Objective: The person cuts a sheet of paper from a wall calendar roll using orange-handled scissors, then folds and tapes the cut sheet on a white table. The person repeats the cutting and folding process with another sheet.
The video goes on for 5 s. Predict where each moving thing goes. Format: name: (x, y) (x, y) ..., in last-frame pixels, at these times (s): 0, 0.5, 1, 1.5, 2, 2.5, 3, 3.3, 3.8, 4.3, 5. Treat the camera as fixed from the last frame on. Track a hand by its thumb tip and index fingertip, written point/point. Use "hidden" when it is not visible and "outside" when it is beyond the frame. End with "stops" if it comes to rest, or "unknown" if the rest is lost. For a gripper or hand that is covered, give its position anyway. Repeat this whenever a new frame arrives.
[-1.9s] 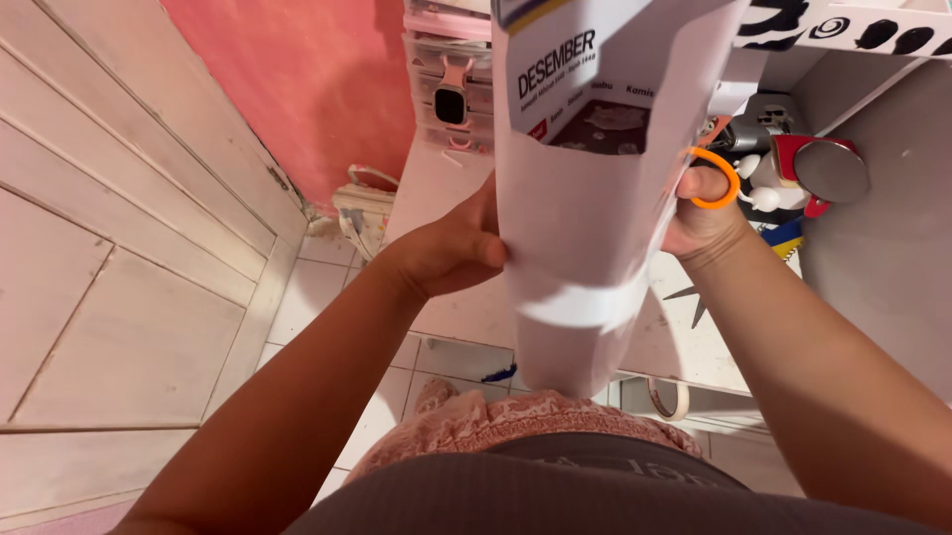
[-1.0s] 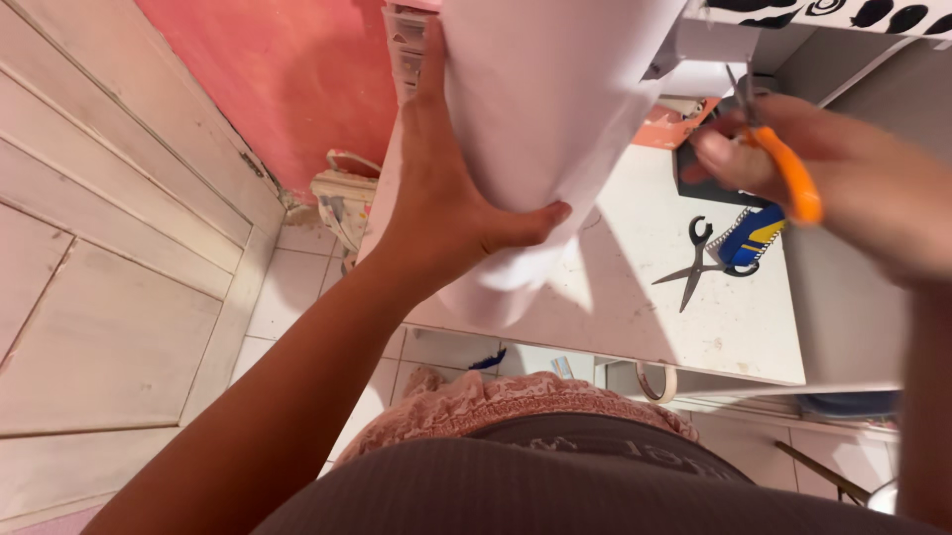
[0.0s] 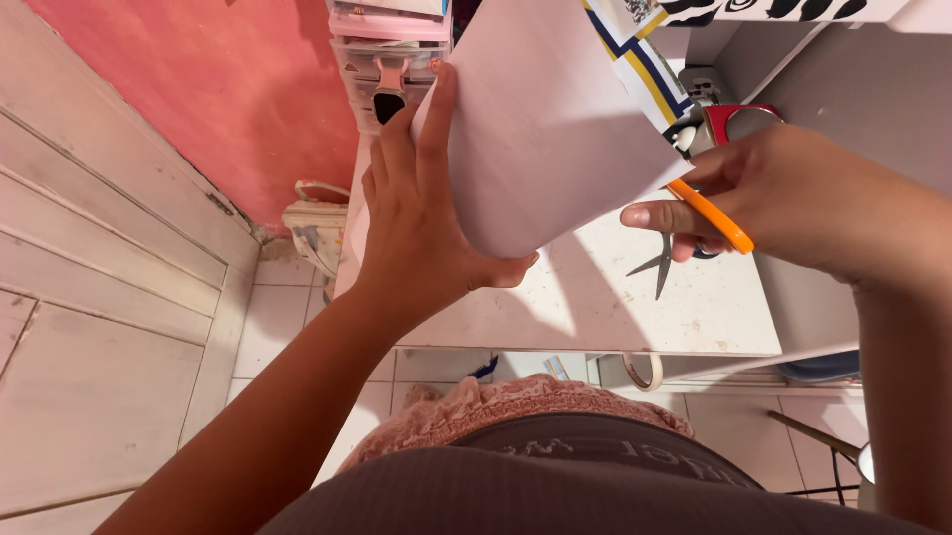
rolled white calendar sheet: (550, 134) (565, 143) (577, 162) (601, 174) (598, 164) (601, 165) (605, 160) (612, 160) (615, 182) (619, 169) (616, 179)
orange-handled scissors: (702, 208) (712, 219) (727, 232) (758, 231) (738, 209) (716, 233) (732, 228) (763, 211) (744, 220) (726, 227) (730, 233)
left hand: (522, 257)/(441, 81) (536, 274)/(464, 87) (542, 279)/(490, 99) (563, 305)/(509, 111) (564, 294)/(506, 101) (564, 296)/(512, 100) (570, 291)/(520, 95) (565, 286)/(525, 90) (573, 305)/(559, 110) (578, 293)/(538, 106) (571, 300)/(544, 114)
right hand: (636, 219)/(673, 237) (643, 224)/(648, 204) (677, 226)/(667, 223) (688, 242)/(671, 206) (732, 232)/(694, 203) (738, 209)/(704, 205) (723, 218)/(706, 209) (732, 203)/(707, 189) (707, 222)/(685, 202) (718, 229)/(697, 178) (704, 216)/(688, 175)

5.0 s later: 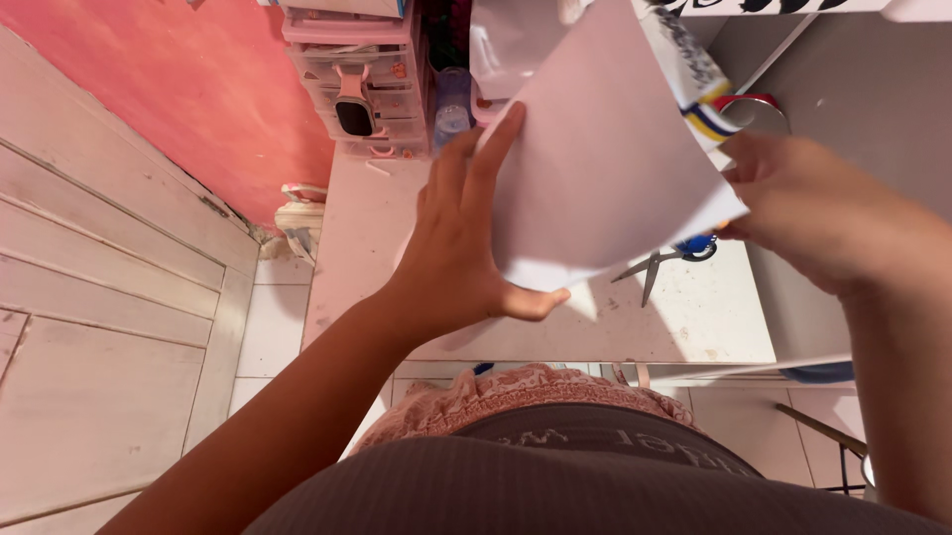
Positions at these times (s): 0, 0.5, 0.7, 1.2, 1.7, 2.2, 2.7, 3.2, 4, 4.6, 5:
rolled white calendar sheet: (595, 178) (583, 181) (581, 185) (590, 179) (602, 182) (587, 188) (558, 199) (495, 204) hidden hidden hidden
orange-handled scissors: (721, 227) (710, 205) (724, 184) (736, 173) (765, 185) (733, 179) (714, 133) (664, 127) (643, 152) (662, 169) (817, 200)
left hand: (556, 302)/(514, 115) (547, 294)/(503, 99) (547, 300)/(502, 107) (536, 295)/(505, 90) (544, 307)/(525, 92) (529, 300)/(528, 71) (509, 280)/(495, 71) (419, 232)/(482, 113) unknown
right hand: (693, 211)/(677, 168) (685, 193)/(685, 173) (694, 162)/(688, 144) (697, 145)/(703, 135) (691, 150)/(675, 148) (698, 170)/(708, 146) (693, 158)/(708, 164) (652, 149)/(638, 138) (633, 181)/(635, 176) (656, 206)/(661, 182) (734, 214)/(752, 168)

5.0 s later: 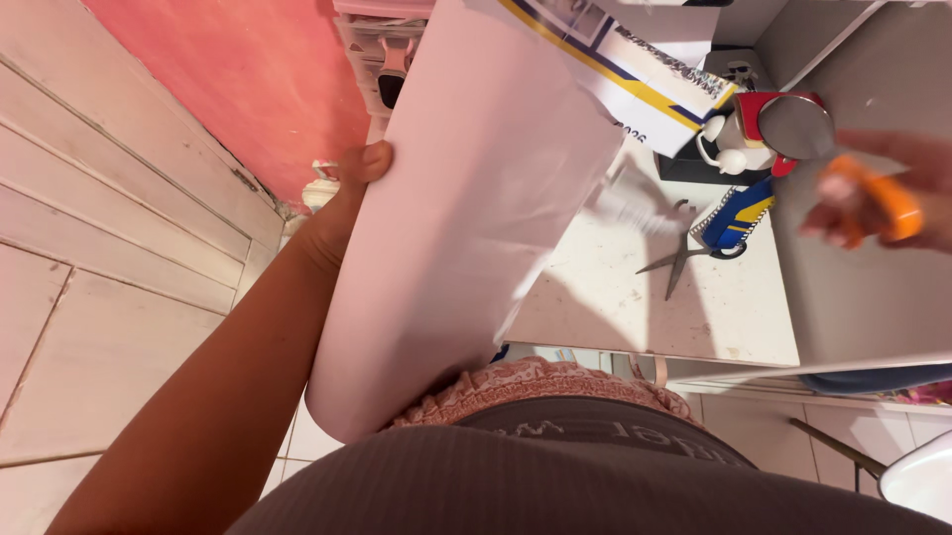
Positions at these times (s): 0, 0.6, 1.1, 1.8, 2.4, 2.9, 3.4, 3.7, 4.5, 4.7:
orange-handled scissors: (866, 196) (699, 167) (695, 156) (710, 146) (728, 131) (721, 129) (706, 152) (704, 149) (678, 137) (678, 145)
right hand: (775, 206)/(797, 162) (689, 175)/(682, 199) (694, 183)/(679, 183) (714, 175)/(692, 150) (728, 158)/(683, 119) (718, 155)/(672, 119) (715, 167)/(660, 134) (698, 167)/(649, 125) (676, 172)/(625, 123) (674, 160)/(635, 127)

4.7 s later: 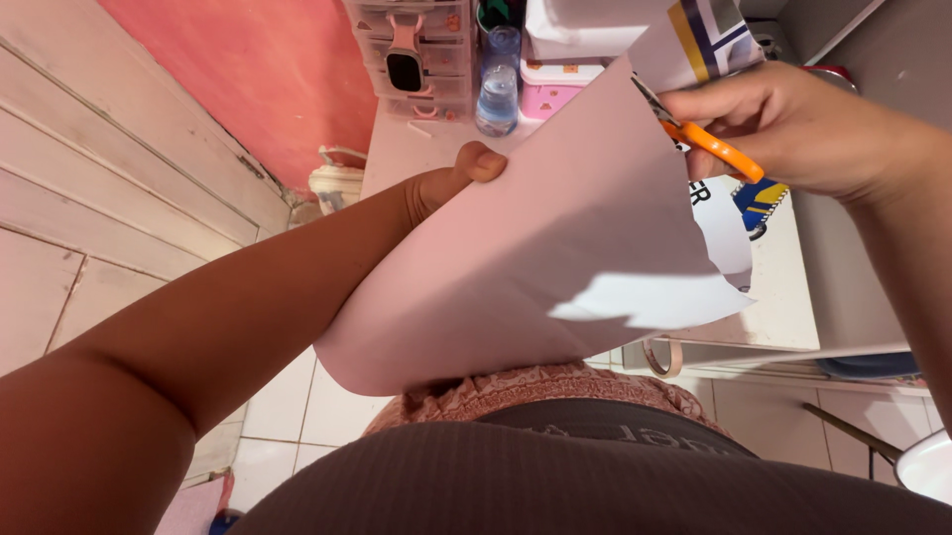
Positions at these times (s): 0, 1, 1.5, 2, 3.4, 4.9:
rolled white calendar sheet: hidden hidden hidden (409, 225) (417, 140) (487, 199)
orange-handled scissors: (696, 137) (696, 113) (700, 77) (673, 249) (539, 210) (539, 210)
paper scrap printed NOVEMBER: (634, 291) (634, 291) (634, 291) (634, 291) (705, 271) (696, 260)
black-handled scissors: (701, 262) (701, 262) (701, 262) (701, 262) (699, 238) (701, 231)
right hand: (692, 153)/(651, 117) (693, 153)/(694, 151) (697, 123)/(657, 75) (677, 257)/(670, 241) (594, 243)/(608, 172) (557, 269)/(555, 268)

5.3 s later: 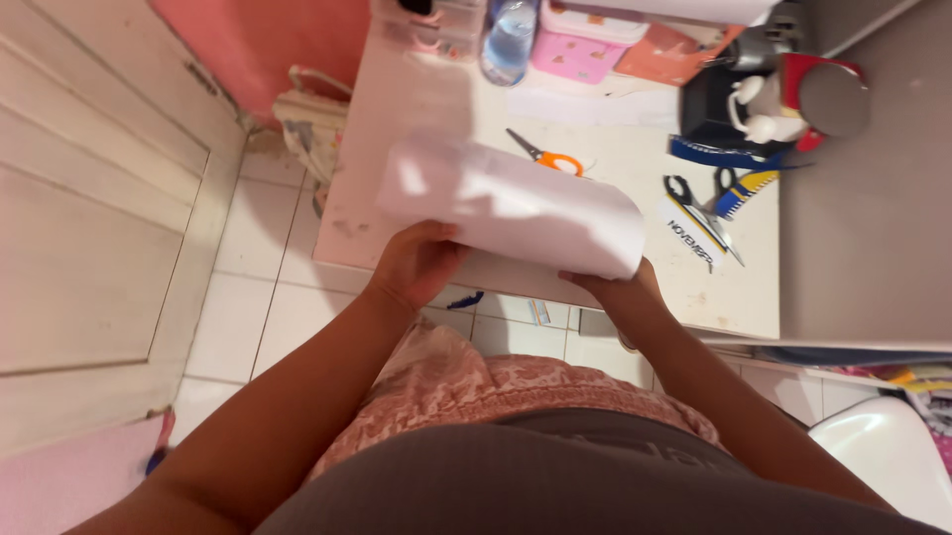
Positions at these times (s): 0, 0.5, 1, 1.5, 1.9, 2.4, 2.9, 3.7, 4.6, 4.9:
rolled white calendar sheet: (513, 208) (516, 219) (513, 216) (507, 207) (500, 215) (495, 233) (501, 237) (488, 230) (499, 227) (501, 228)
left hand: (451, 223)/(457, 198) (432, 214)/(438, 220) (498, 245)/(445, 197) (494, 236)/(458, 217) (479, 238)/(441, 194) (427, 274)/(431, 246) (447, 264)/(441, 259) (411, 181)/(406, 141) (454, 169)/(466, 152) (445, 160)/(454, 143)
right hand: (565, 274)/(575, 251) (621, 297)/(604, 268) (544, 278)/(536, 218) (529, 289)/(520, 222) (492, 225)/(484, 200) (451, 210)/(450, 209) (455, 214)/(454, 213) (460, 218)/(455, 218) (466, 214)/(458, 215) (467, 211)/(456, 213)

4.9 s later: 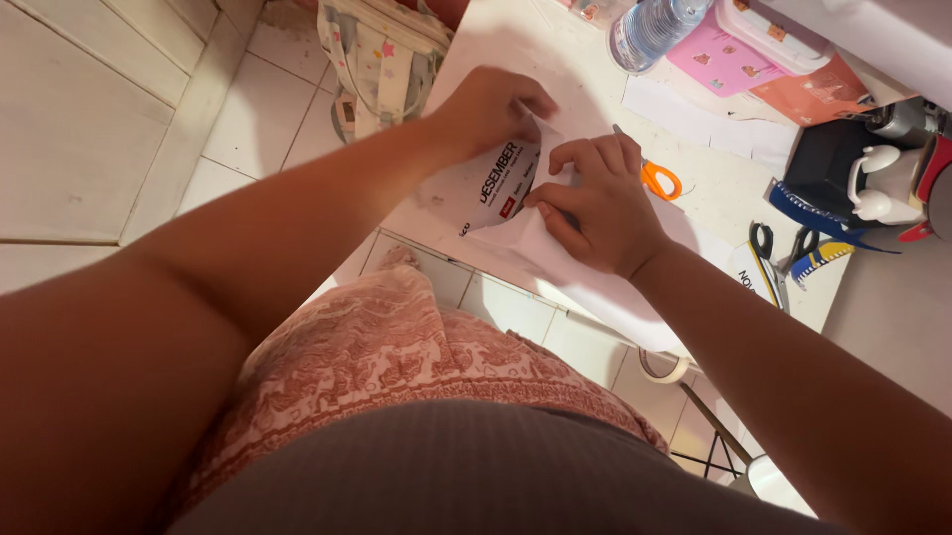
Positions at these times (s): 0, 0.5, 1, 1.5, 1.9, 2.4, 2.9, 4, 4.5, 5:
rolled white calendar sheet: (573, 238) (599, 235) (577, 234) (603, 228) (608, 241) (615, 256) (659, 281) (670, 264) (668, 264) (658, 260)
left hand: (529, 129)/(547, 111) (495, 227)/(467, 191) (503, 198)/(502, 182) (535, 196)/(529, 202) (533, 220)/(519, 206) (536, 234)/(488, 178) (533, 223)/(544, 179) (552, 210)/(542, 194) (549, 205)/(540, 195) (527, 193)/(529, 196)
right hand: (548, 210)/(534, 208) (550, 206)/(541, 204) (556, 201)/(541, 197) (559, 200)/(541, 193) (545, 192)/(531, 181) (549, 215)/(541, 171) (522, 266)/(600, 218) (554, 279)/(594, 205) (544, 278)/(583, 206) (540, 276)/(578, 209)

